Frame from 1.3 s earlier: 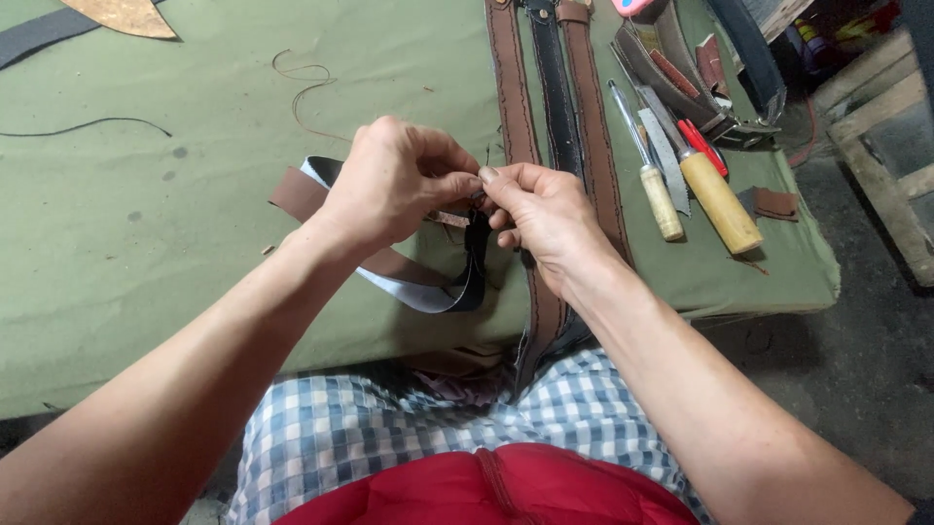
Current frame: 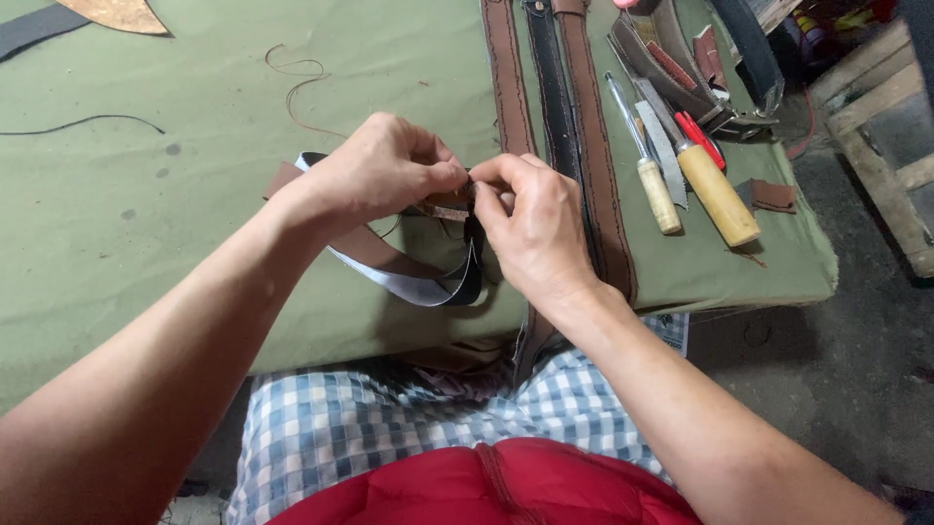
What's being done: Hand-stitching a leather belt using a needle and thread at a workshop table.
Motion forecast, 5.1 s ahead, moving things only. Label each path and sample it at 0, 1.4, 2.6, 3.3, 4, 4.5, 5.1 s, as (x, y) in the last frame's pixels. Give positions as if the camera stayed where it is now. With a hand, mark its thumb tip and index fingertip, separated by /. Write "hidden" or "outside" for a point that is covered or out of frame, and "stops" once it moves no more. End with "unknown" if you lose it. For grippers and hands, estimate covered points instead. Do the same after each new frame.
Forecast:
left hand: (467, 178)/(464, 190) (462, 187)/(462, 191) (457, 163)/(448, 178) (457, 170)/(455, 177) (461, 160)/(462, 171) (470, 148)/(474, 162) (439, 166)/(438, 175)
right hand: (485, 186)/(470, 177) (484, 178)/(471, 190) (504, 198)/(489, 212) (502, 190)/(487, 203) (503, 185)/(492, 197) (504, 181)/(501, 181) (499, 196)/(497, 201)

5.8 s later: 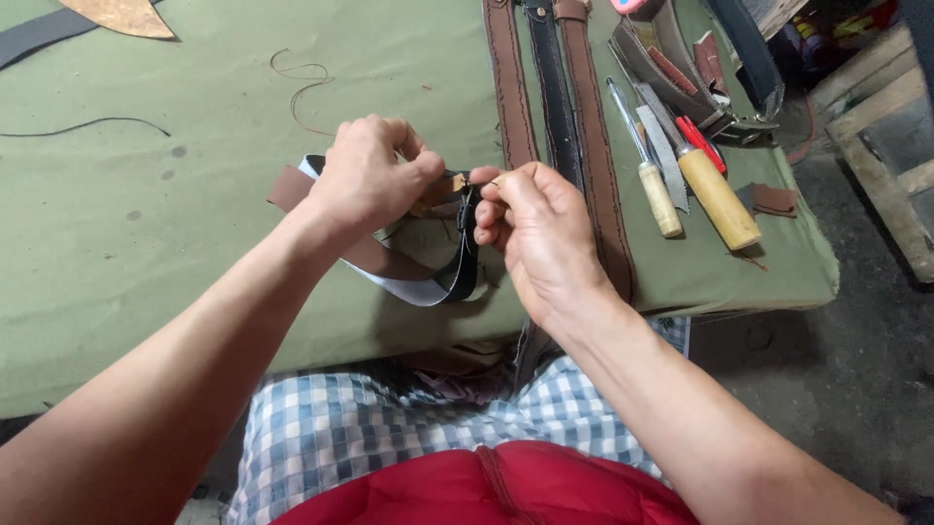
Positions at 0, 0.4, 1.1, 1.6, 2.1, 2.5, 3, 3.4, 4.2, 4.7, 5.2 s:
black stitching thread: (464, 181) (463, 193) (456, 177) (453, 172) (457, 179) (457, 178) (474, 175) (479, 174) (463, 171) (469, 178) (466, 159)
left hand: (433, 163)/(426, 171) (426, 173)/(423, 180) (454, 150)/(456, 163) (457, 155)/(458, 157) (458, 162)/(461, 173) (447, 160)/(448, 163) (482, 152)/(464, 159) (510, 158)/(489, 166) (440, 181)/(457, 166) (467, 180)/(464, 187) (463, 183)/(458, 178)
right hand: (493, 186)/(489, 191) (485, 200)/(478, 198) (481, 195)/(476, 188) (473, 178)/(469, 185) (474, 185)/(457, 194) (480, 190)/(476, 187) (468, 178)/(464, 173) (471, 168)/(463, 166) (472, 165)/(471, 150) (474, 159)/(473, 137) (477, 158)/(482, 157)

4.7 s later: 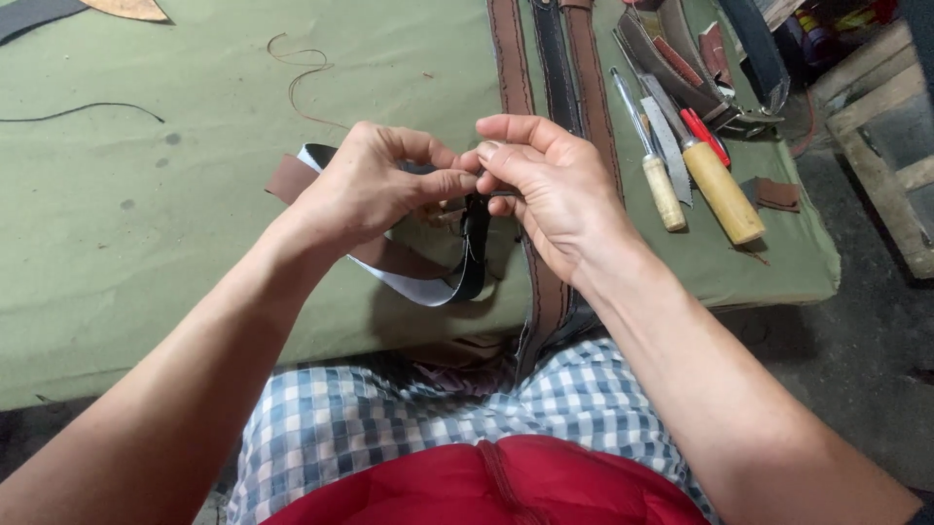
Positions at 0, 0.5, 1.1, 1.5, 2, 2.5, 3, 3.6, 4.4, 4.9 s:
black stitching thread: (476, 172) (473, 152) (468, 159) (458, 161) (463, 158) (447, 164) stops
left hand: (474, 174)/(470, 181) (470, 177)/(464, 172) (459, 158)/(451, 159) (441, 132)/(436, 125) (461, 150)/(463, 146) (436, 166)/(409, 158) (459, 180)/(425, 142) (440, 171)/(447, 168) (458, 172)/(456, 171) (444, 156)/(444, 163)
right hand: (481, 152)/(480, 129) (484, 151)/(488, 150) (473, 162)/(477, 163) (472, 159)/(473, 164) (461, 168)/(460, 175) (460, 167)/(457, 169) (464, 171)/(464, 169) (462, 159)/(460, 160) (457, 160)/(456, 159) (468, 167)/(461, 168)

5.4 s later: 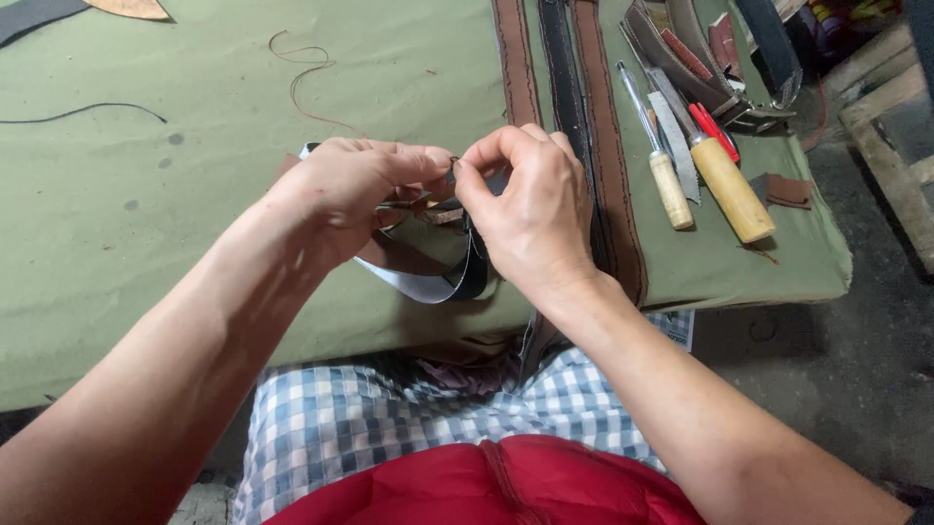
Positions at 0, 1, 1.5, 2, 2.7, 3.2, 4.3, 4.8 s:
black stitching thread: (454, 162) (474, 192) (461, 196) (470, 159) (466, 161) (454, 164) stops
left hand: (460, 170)/(461, 171) (442, 181)/(444, 184) (427, 158)/(434, 160) (424, 162)/(428, 163) (454, 122)/(449, 140) (449, 122)/(447, 138) (453, 118)/(453, 138) (435, 111)/(431, 127)
right hand: (466, 169)/(468, 178) (509, 196)/(507, 208) (479, 227)/(482, 244) (487, 146)/(483, 146) (483, 153)/(480, 165) (464, 161)/(464, 172) (471, 151)/(470, 167) (461, 153)/(461, 164)

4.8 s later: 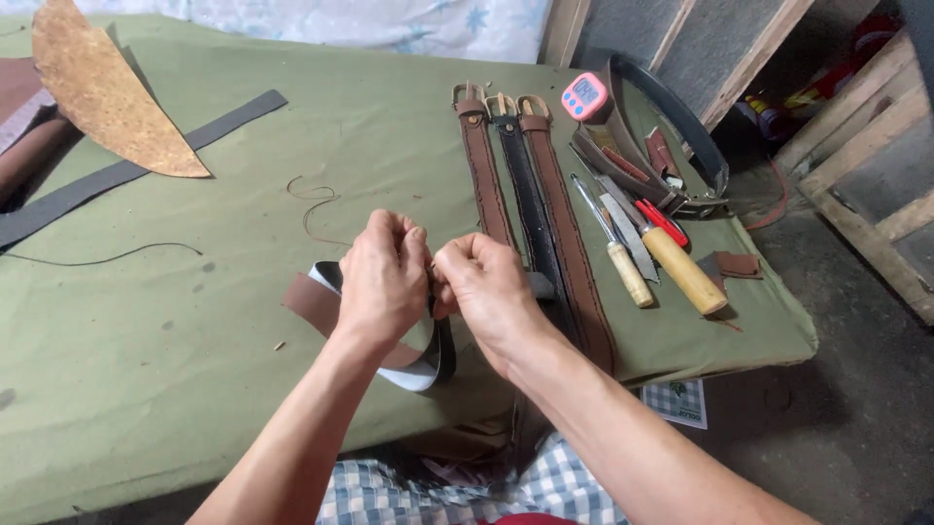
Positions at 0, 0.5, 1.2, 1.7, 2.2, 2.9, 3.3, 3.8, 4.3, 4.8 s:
black stitching thread: (432, 264) (437, 257) (440, 239) (432, 232) (422, 240) (421, 245) (422, 253) (416, 253) (422, 243) (420, 246)
left hand: (415, 230)/(413, 242) (432, 238)/(424, 224) (408, 221)/(406, 209) (464, 255)/(456, 244) (424, 257)/(423, 257) (417, 257)/(424, 257) (420, 259)/(420, 262) (413, 252)/(410, 253) (420, 241)/(423, 239) (417, 241)/(418, 237)
right hand: (435, 262)/(436, 269) (444, 260)/(447, 256) (438, 248)/(434, 249) (433, 238)/(428, 237) (452, 239)/(449, 220) (449, 273)/(446, 274) (444, 283)/(446, 309) (444, 279)/(444, 311) (435, 276)/(443, 307) (436, 274)/(448, 310)

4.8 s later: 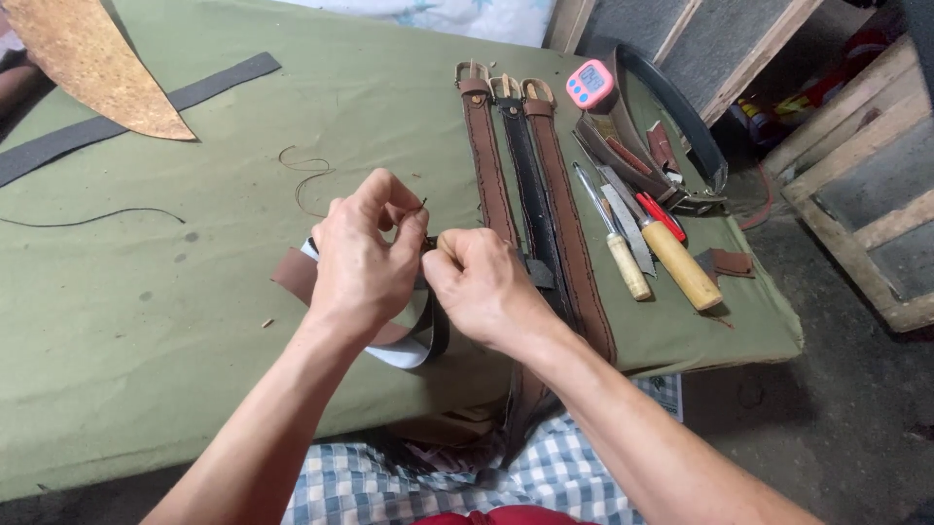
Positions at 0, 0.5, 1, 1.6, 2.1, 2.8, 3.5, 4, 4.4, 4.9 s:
black leather belt with pale lining and brass buckle: (435, 330) (435, 331) (442, 335) stops
black stitching thread: (423, 226) (425, 226) (424, 235) (430, 233) (445, 242) (437, 243) (433, 246) (431, 246) (424, 246) (419, 245)
left hand: (419, 220)/(421, 217) (424, 224)/(422, 219) (423, 242)/(424, 243) (423, 233)/(421, 234) (441, 241)/(441, 243) (420, 263)/(427, 261) (425, 264)/(424, 274) (426, 264)/(424, 281) (420, 252)/(421, 278) (418, 253)/(416, 279)
right hand: (438, 256)/(450, 294) (442, 256)/(446, 293) (435, 228)/(435, 249) (428, 245)/(429, 236) (416, 250)/(422, 251) (433, 250)/(429, 249) (433, 251)/(431, 252) (434, 251)/(432, 251) (429, 271)/(441, 221) (434, 267)/(431, 228)

